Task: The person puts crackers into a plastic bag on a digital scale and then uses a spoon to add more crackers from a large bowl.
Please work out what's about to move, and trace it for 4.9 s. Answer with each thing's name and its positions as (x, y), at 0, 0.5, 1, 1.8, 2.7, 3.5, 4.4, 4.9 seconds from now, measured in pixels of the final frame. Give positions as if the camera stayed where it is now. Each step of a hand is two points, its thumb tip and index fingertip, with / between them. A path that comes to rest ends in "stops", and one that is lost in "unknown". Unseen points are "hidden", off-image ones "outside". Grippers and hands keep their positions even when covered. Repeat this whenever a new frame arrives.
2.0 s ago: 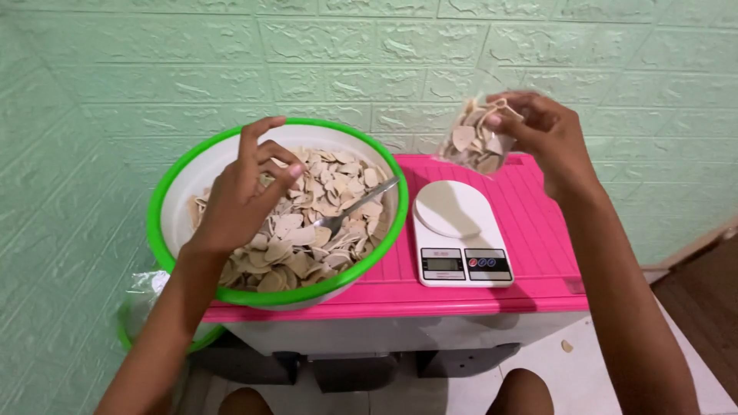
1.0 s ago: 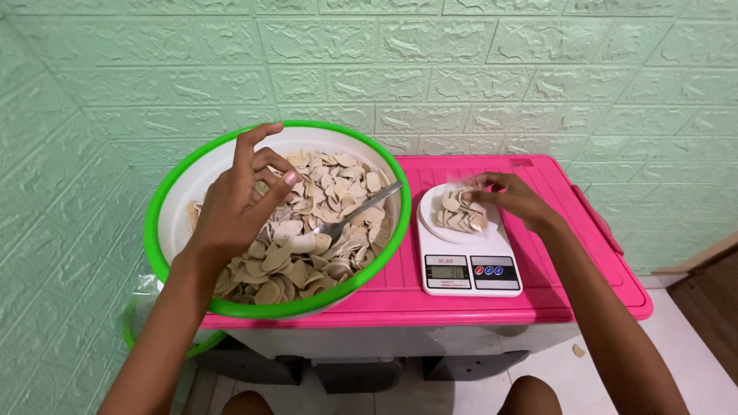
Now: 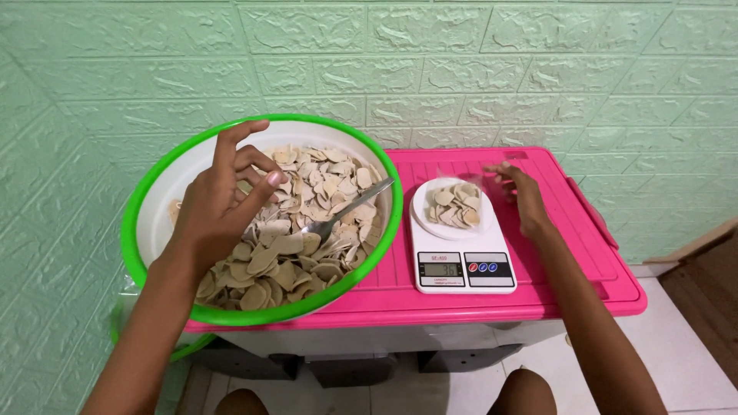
clear plastic bag of crackers: (453, 205) (453, 205) (453, 205) (453, 205) (427, 141) (272, 180) (269, 188) (271, 205)
metal spoon: (344, 211) (344, 211) (344, 211) (344, 211) hidden (325, 222) (355, 136) (351, 152)
left hand: (277, 176)/(266, 127) (275, 176)/(265, 131) (280, 174)/(267, 129) (280, 174)/(269, 130) (287, 177)/(276, 122) (287, 192)/(285, 163) (290, 204)/(295, 180) (284, 210)/(289, 199)
right hand: (503, 164)/(488, 167) (503, 173)/(488, 174) (505, 173)/(488, 179) (502, 170)/(502, 189) (465, 121)/(466, 119) (353, 211)/(349, 207) (387, 118)/(379, 129) (377, 129)/(371, 137)

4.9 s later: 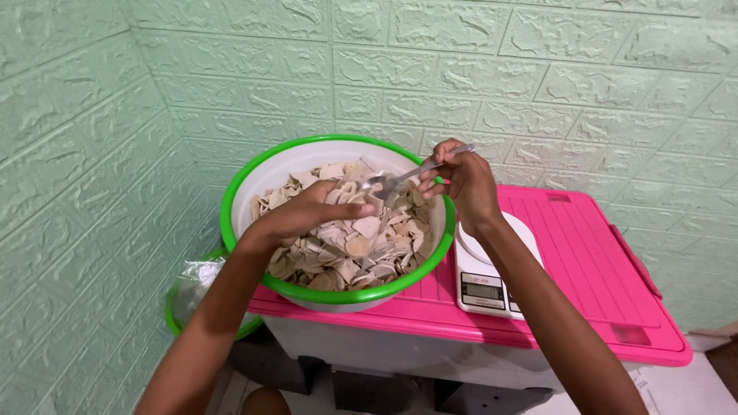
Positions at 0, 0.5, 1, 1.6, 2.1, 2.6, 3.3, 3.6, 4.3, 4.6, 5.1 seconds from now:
clear plastic bag of crackers: (352, 205) (339, 182) (346, 189) (348, 194) stops
metal spoon: (417, 172) (436, 138) (415, 136) (403, 148) (404, 165) (402, 169) (402, 168) (408, 159) (412, 160) (405, 170) (413, 152)
left hand: (372, 207)/(368, 202) (359, 190)/(355, 172) (366, 201)/(363, 170) (373, 223)/(365, 174) (359, 213)/(359, 176) (362, 212)/(368, 180) (367, 208)/(374, 178) (364, 199)/(369, 177) (359, 199)/(366, 174) (363, 203)/(371, 176) (356, 202)/(360, 175)
right hand: (447, 155)/(439, 160) (483, 125)/(473, 131) (446, 118)/(438, 127) (423, 121)/(416, 133) (422, 137)/(417, 151) (443, 140)/(432, 148) (433, 139)/(424, 148) (437, 128)/(429, 139) (444, 127)/(436, 137) (435, 136)/(429, 144) (448, 126)/(440, 138)

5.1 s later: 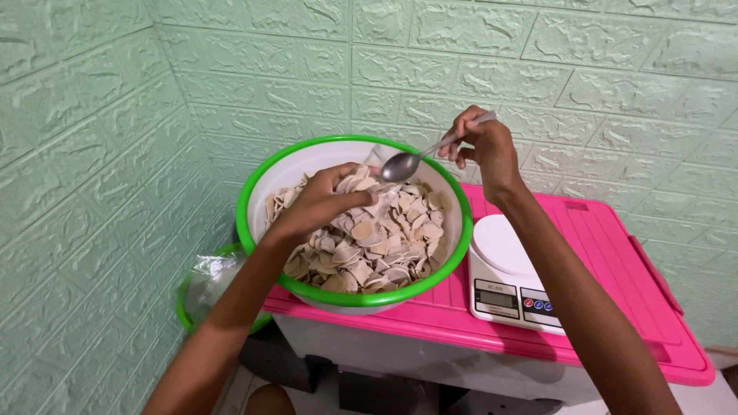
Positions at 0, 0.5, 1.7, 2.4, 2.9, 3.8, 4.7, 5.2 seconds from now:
clear plastic bag of crackers: (364, 191) (362, 192) (358, 170) (512, 216) (509, 229) (486, 246) stops
metal spoon: (431, 149) (418, 167) (411, 227) stops
white digital scale: (512, 273) (512, 273) (512, 273) (512, 273) (512, 273) (493, 286) (482, 289) (482, 289)
left hand: (373, 197)/(377, 170) (369, 200)/(376, 173) (382, 199)/(343, 113) (379, 196)/(363, 121) (390, 251)/(380, 254) (356, 323)/(358, 303) stops
right hand: (468, 124)/(458, 135) (451, 140)/(443, 149) (391, 161)/(378, 147) (531, 194)/(525, 195) (521, 216)/(515, 210) (491, 229)/(482, 223) (525, 221)/(512, 212) (532, 221)/(517, 213)

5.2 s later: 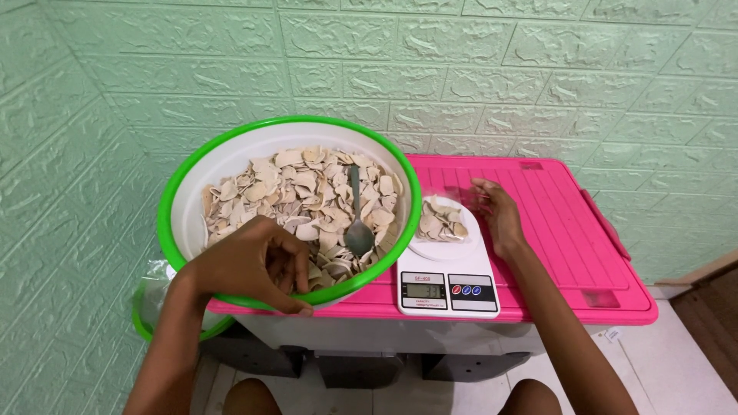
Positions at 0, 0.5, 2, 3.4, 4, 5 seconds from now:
clear plastic bag of crackers: (441, 219) (441, 219) (437, 221) (338, 174) (290, 187) (285, 183)
metal spoon: (356, 209) (356, 209) (356, 209) (356, 209) (344, 219) (331, 114)
left hand: (302, 318)/(303, 295) (301, 317)/(302, 296) (298, 320)/(298, 298) (307, 205)/(312, 178) (269, 198)/(262, 174) (280, 199)/(279, 166)
right hand: (487, 187)/(474, 179) (491, 186)/(475, 182) (452, 203)/(446, 189) (364, 141)/(360, 135) (354, 202)/(335, 198) (365, 112)/(350, 102)

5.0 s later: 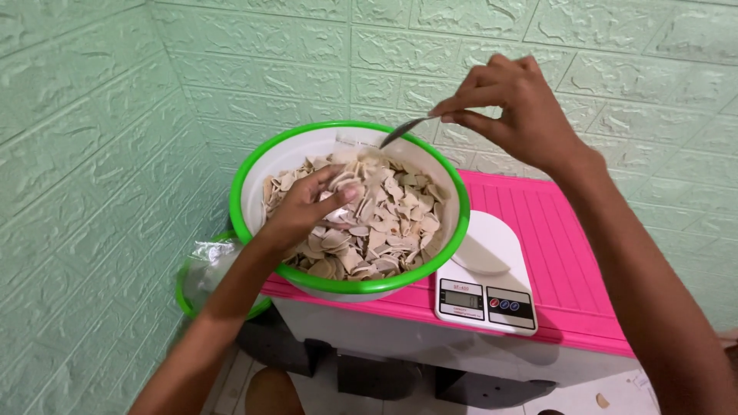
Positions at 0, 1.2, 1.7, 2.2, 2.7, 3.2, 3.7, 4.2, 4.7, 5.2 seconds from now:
clear plastic bag of crackers: (349, 181) (346, 181) (366, 188) (507, 227) (498, 241) stops
metal spoon: (420, 120) (416, 162) (414, 185) (411, 207) stops
left hand: (353, 193)/(348, 164) (336, 175)/(331, 161) (361, 186)/(363, 158) (351, 184)/(357, 145) (358, 188)/(372, 158) (364, 189)/(378, 162) (365, 190)/(377, 162) (363, 189)/(377, 163) (362, 190)/(376, 163) (339, 169)/(349, 139)
right hand: (446, 122)/(432, 111) (447, 155)/(443, 158) (373, 196)/(365, 154) (531, 215)/(512, 204) (514, 236)/(518, 236) (537, 235)/(533, 252) (562, 235)/(549, 262) (571, 239)/(557, 254) (552, 232)/(549, 241) (533, 214)/(553, 209)

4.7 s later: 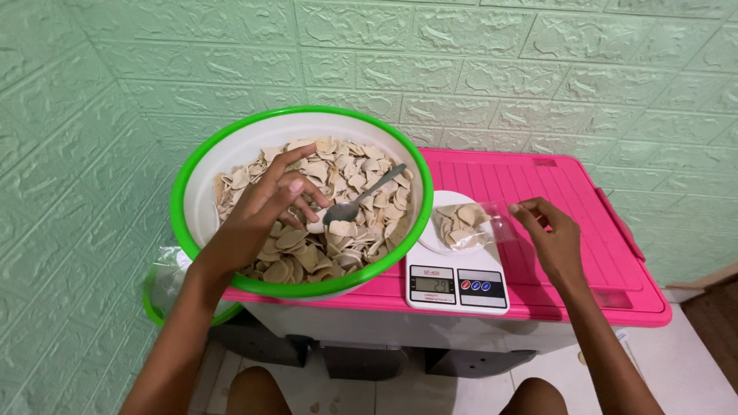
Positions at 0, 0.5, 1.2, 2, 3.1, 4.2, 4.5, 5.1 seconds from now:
metal spoon: (362, 196) (362, 196) (358, 196) (405, 129) (403, 155) (540, 165) (549, 201) (548, 204)
left hand: (298, 183)/(319, 151) (265, 164)/(285, 127) (259, 167)/(261, 117) (264, 167)/(267, 121) (264, 168)/(268, 122) (267, 168)/(273, 122) (263, 163)/(270, 121) (261, 161)/(270, 120)
right hand: (515, 207)/(513, 215) (493, 191)/(515, 183) (398, 176)/(387, 166) (431, 101)/(423, 105) (433, 131)/(426, 133) (589, 142)/(577, 149) (590, 187)/(575, 187) (577, 189)/(568, 191)

